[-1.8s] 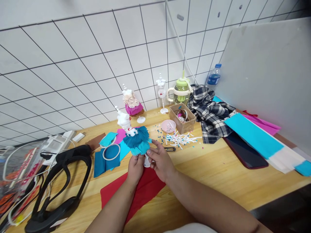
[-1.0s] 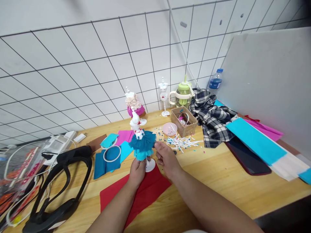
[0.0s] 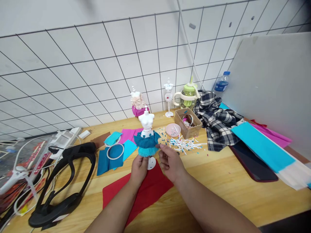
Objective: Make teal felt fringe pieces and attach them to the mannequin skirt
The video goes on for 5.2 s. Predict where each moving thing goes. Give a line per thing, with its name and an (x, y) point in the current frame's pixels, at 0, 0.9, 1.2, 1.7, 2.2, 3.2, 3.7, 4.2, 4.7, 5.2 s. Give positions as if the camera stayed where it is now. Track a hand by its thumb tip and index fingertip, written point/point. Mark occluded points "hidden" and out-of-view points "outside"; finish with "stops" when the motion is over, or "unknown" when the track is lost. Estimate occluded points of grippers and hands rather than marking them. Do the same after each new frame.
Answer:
white mannequin with teal skirt: (147, 137) (149, 140) (147, 138) (150, 140) (146, 138) (149, 144) (150, 145) (149, 143) (148, 142) (145, 141)
left hand: (148, 155)/(150, 155) (148, 157)/(150, 157) (147, 156)/(150, 155) (148, 157)/(150, 156) (147, 155)/(149, 156) (149, 158)/(150, 161) (150, 159)/(152, 162) (149, 159)/(151, 162) (149, 158)/(150, 161) (148, 157)/(150, 160)
right hand: (160, 144)/(157, 146) (159, 147)/(162, 152) (158, 148)/(162, 154) (156, 149)/(161, 151) (153, 153)/(154, 153) (159, 148)/(163, 155) (163, 146)/(166, 154) (156, 150)/(158, 156) (157, 150)/(157, 154) (153, 156)/(155, 157)

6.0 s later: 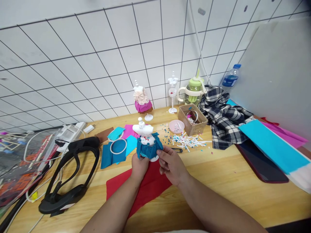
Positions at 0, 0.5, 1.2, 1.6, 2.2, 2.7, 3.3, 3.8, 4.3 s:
white mannequin with teal skirt: (148, 140) (148, 139) (146, 136) (149, 138) (150, 138) (144, 143) (134, 126) (142, 117) (144, 117)
left hand: (150, 153)/(151, 153) (150, 153)/(150, 154) (151, 153)/(150, 155) (153, 153)/(152, 154) (152, 154)/(151, 157) (146, 148)/(147, 147) (140, 139)/(139, 141) (148, 131)/(148, 134) (144, 140)/(140, 139)
right hand: (157, 150)/(160, 154) (157, 151)/(161, 153) (154, 155)/(155, 152) (157, 150)/(160, 153) (163, 146)/(163, 154) (162, 149)/(161, 150) (157, 197)/(156, 184) (158, 183)/(156, 179) (159, 181)/(157, 177)

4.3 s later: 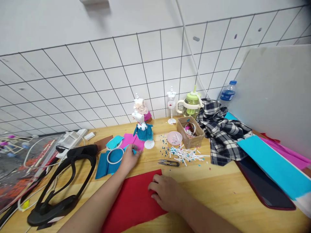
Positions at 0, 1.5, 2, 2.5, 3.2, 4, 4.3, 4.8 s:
small red paper scrap: (270, 138) hidden hidden (245, 133) (163, 185) (187, 127) (187, 131) (187, 131)
left hand: (142, 151)/(138, 149) (152, 212)/(154, 201) (152, 207)/(154, 199) (150, 202)/(154, 199) (163, 184)/(161, 184) (164, 192)/(163, 190) (147, 167)/(151, 160) (142, 163)/(144, 161)

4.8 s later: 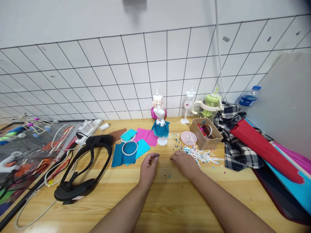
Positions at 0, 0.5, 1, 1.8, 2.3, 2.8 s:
large red paper sheet: (265, 149) (265, 149) (265, 149) hidden hidden (256, 153)
large light blue paper sheet: (294, 186) (294, 186) (294, 186) hidden hidden (302, 191)
left hand: (157, 157)/(158, 155) (173, 192)/(173, 176) (158, 155)/(158, 150) (168, 171)/(166, 171) (168, 171)/(167, 171) (151, 145)/(152, 145)
right hand: (172, 159)/(172, 161) (192, 138)/(190, 136) (191, 164)/(185, 157) unknown

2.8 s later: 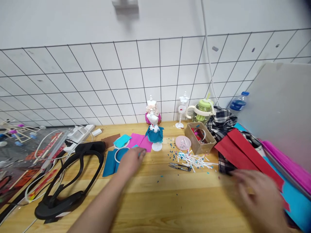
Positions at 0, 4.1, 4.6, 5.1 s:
large brown paper sheet: hidden hidden (166, 160) (92, 188)
left hand: (146, 152)/(147, 152) (129, 171)/(130, 160) (161, 229)/(154, 164) (93, 194)/(92, 185)

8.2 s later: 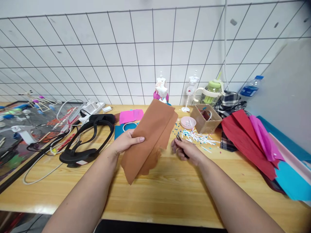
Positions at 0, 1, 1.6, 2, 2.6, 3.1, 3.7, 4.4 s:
black thread snips: (181, 146) (165, 151) (163, 150) (161, 148) (163, 146) (164, 154) (163, 152) (165, 154)
left hand: (144, 138)/(147, 135) (149, 143)/(150, 130) (150, 144)/(150, 130) (150, 144)/(151, 133) (146, 138)/(147, 126) (147, 137)/(147, 123) (151, 140)/(152, 127) (150, 140)/(152, 127)
right hand: (174, 137)/(172, 143) (163, 147)/(166, 157) (162, 149)/(162, 155) (162, 147)/(161, 154) (165, 145)/(164, 151) (163, 148)/(159, 155) (163, 147)/(163, 156) (163, 147)/(158, 152)

